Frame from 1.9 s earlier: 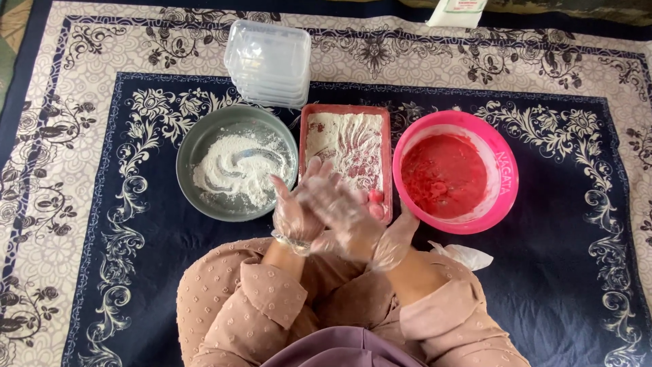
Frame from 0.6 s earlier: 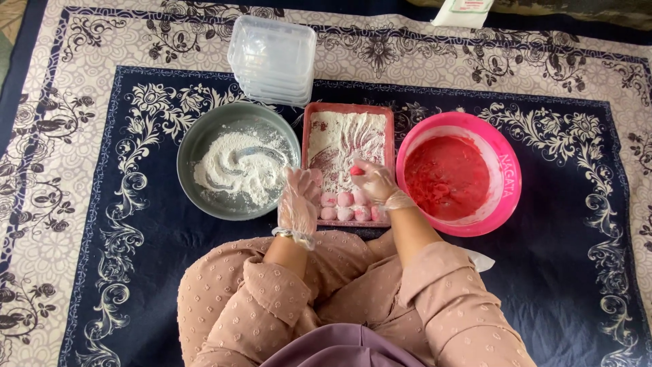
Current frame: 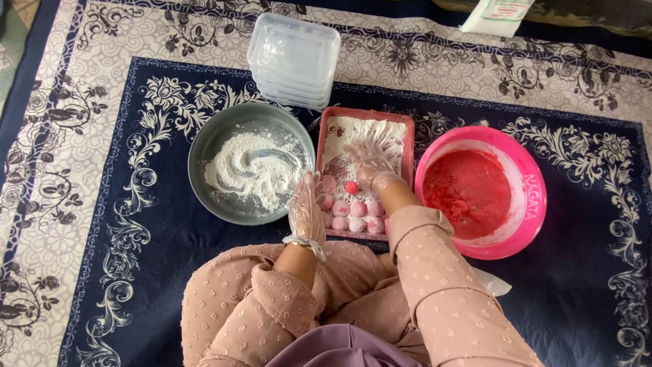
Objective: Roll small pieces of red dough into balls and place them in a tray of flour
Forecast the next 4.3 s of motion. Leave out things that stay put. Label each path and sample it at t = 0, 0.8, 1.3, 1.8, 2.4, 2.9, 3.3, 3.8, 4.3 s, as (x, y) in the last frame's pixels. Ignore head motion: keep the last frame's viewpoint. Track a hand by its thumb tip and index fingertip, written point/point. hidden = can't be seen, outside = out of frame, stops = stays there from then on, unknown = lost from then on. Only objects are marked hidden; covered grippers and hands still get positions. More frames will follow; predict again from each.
small red dough ball: (351, 188) hidden hidden (363, 175) hidden hidden hidden hidden (351, 171)
left hand: (309, 179)/(309, 172) (319, 176)/(315, 166) (319, 179)/(316, 170) (346, 182)/(350, 177) (342, 182)/(359, 178) (303, 167)/(336, 187) (312, 168)/(351, 169) (323, 163)/(353, 189) (310, 158)/(319, 153)
right hand: (363, 170)/(344, 147) (354, 171)/(357, 168) (348, 193)/(332, 173) (375, 172)/(371, 168) (346, 213)/(352, 183) (354, 207)/(330, 183) (364, 225)/(369, 195) (332, 199)/(324, 180) (348, 183)/(348, 173)

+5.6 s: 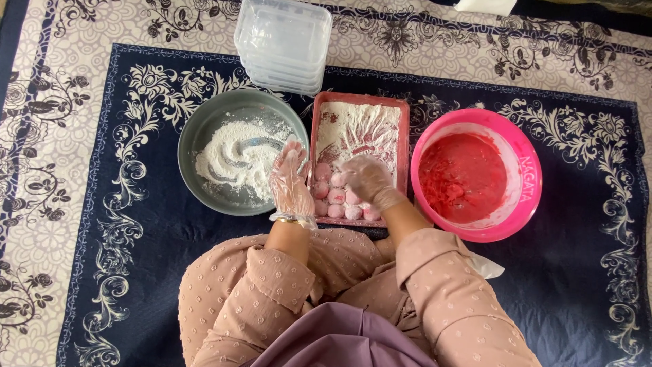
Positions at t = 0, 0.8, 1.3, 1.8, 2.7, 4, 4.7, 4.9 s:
left hand: (293, 156)/(291, 142) (297, 154)/(298, 145) (294, 154)/(296, 144) (295, 155)/(296, 144) (294, 157)/(295, 145) (334, 192)/(330, 186) (333, 216)/(358, 170) (307, 167)/(355, 163)
right hand: (344, 173)/(338, 171) (446, 197)/(452, 173) (448, 209)/(450, 205) (449, 204)/(445, 198) (456, 204)/(451, 203) (347, 203)/(362, 160) (338, 213)/(338, 180) (332, 208)/(319, 176)

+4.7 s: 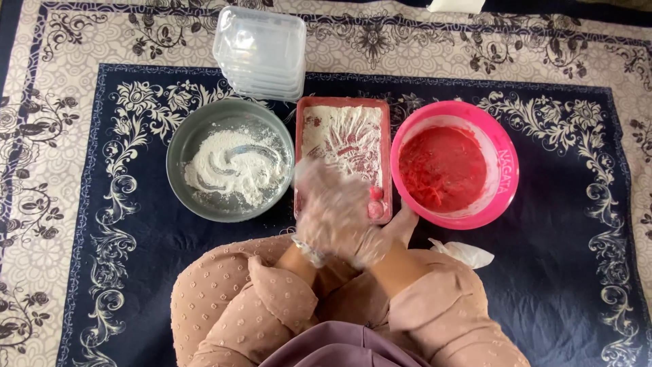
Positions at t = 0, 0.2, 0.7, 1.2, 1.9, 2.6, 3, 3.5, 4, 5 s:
stretchy piece of red dough: (321, 195) (321, 195) (336, 194) (344, 193) (347, 188) (326, 182) (345, 189) (347, 190) (347, 172) (343, 189)
left hand: (309, 207)/(330, 163) (283, 164)/(330, 158) (329, 185)/(337, 178) (339, 195)/(335, 193) (340, 189)/(340, 185) (332, 184)/(332, 178) (336, 188)/(333, 168) (342, 189)/(339, 182) (325, 171)/(321, 171) (343, 185)/(342, 185)
right hand: (316, 205)/(312, 173) (314, 204)/(299, 173) (325, 195)/(320, 170) (336, 196)/(334, 190) (361, 182)/(363, 177) (339, 194)/(330, 175) (334, 191)/(336, 178) (341, 198)/(337, 188) (363, 165)/(367, 159) (342, 194)/(342, 185)

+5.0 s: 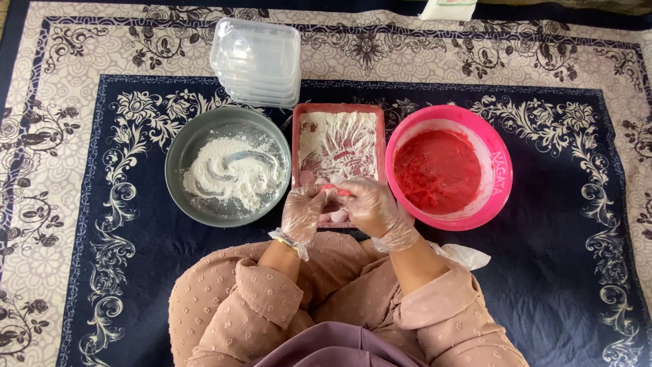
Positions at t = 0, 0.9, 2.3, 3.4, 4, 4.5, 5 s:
stretchy piece of red dough: (337, 191) (319, 178) (347, 183) (345, 180) (324, 179) (336, 190) (347, 176)
left hand: (337, 187)/(337, 187) (329, 180)/(329, 173) (340, 184)/(338, 180) (319, 180)/(318, 177) (329, 184)/(321, 172) (333, 192)/(332, 187) (320, 186)/(318, 179)
right hand: (336, 196)/(337, 186) (330, 201)/(326, 173) (347, 179)/(341, 167) (364, 173)/(369, 169) (336, 199)/(331, 161) (331, 197)/(325, 185) (375, 166)/(378, 159)

